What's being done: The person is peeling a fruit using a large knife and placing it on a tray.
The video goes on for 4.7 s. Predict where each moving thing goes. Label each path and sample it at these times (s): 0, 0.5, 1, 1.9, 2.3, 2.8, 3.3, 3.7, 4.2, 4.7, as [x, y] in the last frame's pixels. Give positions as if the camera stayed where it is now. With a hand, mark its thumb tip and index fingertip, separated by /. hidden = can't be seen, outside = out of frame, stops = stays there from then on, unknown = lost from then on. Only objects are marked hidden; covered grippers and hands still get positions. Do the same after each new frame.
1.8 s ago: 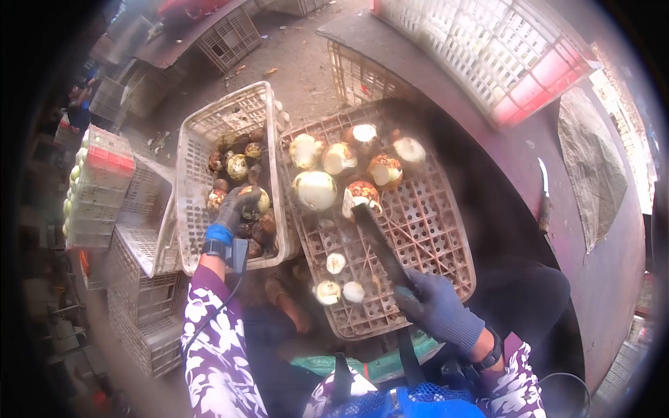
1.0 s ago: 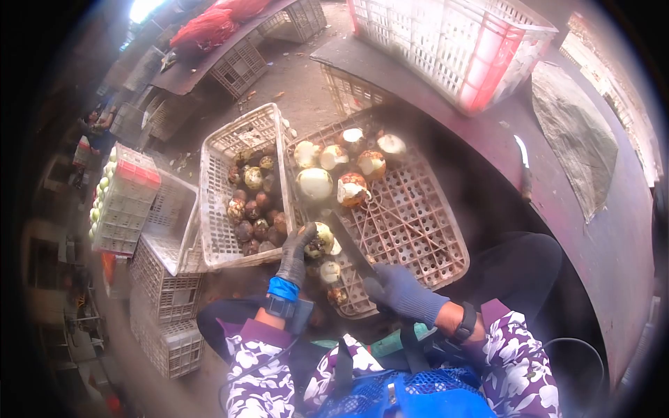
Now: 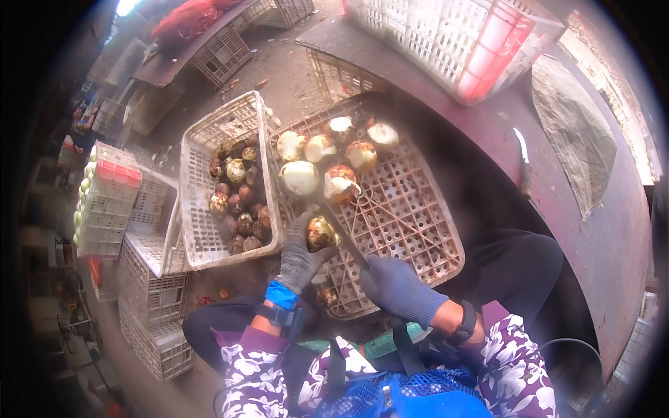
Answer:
large dark cleaver: [342, 232] [348, 233] [341, 226] [334, 229] [337, 236] [319, 230] [316, 236] [313, 236] [299, 231] [307, 232]
pale green round fruit: [321, 232] [324, 230] [325, 229] [306, 238] [312, 228] [304, 241] [301, 241] [302, 242] [304, 247] [282, 245]
left hand: [335, 252]/[315, 213] [338, 248]/[318, 209] [340, 247]/[317, 209] [323, 257]/[292, 220] [326, 250]/[295, 211] [318, 254]/[290, 220] [319, 257]/[292, 222] [319, 255]/[294, 222] [316, 262]/[287, 229] [281, 259]/[273, 229]
right hand: [363, 277]/[375, 275] [368, 278]/[379, 278] [356, 261]/[364, 260] [348, 252]/[354, 252] [342, 266]/[345, 271] [339, 269]/[349, 266] [343, 280]/[354, 275] [337, 276]/[345, 271] [324, 266]/[328, 265] [329, 256]/[336, 257]

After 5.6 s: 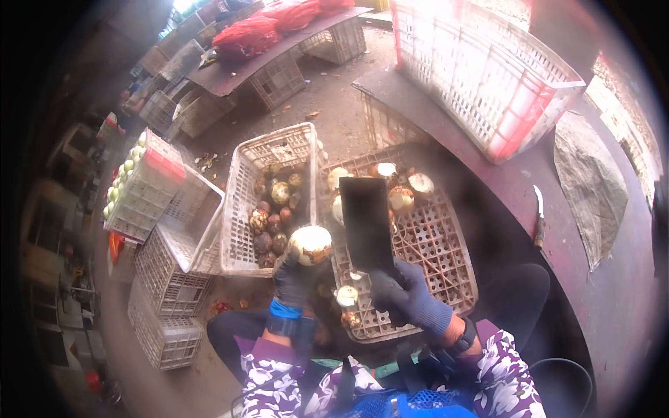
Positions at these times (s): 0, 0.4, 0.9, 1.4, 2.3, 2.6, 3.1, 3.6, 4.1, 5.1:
large dark cleaver: [367, 225] [355, 236] [366, 239] [465, 221] [463, 221] [416, 228] [409, 226] [393, 251] [389, 261] [385, 266]
pale green round fruit: [310, 245] [326, 247] [338, 250] [373, 156] [404, 157] stops
reddish-brown round fruit: [302, 240] [302, 240] [302, 240] [302, 240] [302, 240] [302, 240] [301, 237] [300, 234] [292, 238] [357, 259]
left hand: [291, 249]/[309, 230] [311, 249]/[324, 232] [318, 249]/[346, 237] [384, 168]/[372, 145] [381, 172]/[379, 145] [255, 198]/[250, 206] [311, 248]/[309, 239] [304, 234]/[294, 226] [278, 229]/[290, 220] [362, 281]/[358, 239]
right hand: [372, 283]/[362, 271] [369, 281]/[365, 284] [364, 287]/[359, 274] [447, 265]/[440, 265] [454, 258]/[450, 267] [413, 264]/[411, 269] [404, 260]/[404, 266] [399, 293]/[403, 282] [408, 295]/[415, 292] [392, 303]/[400, 305]

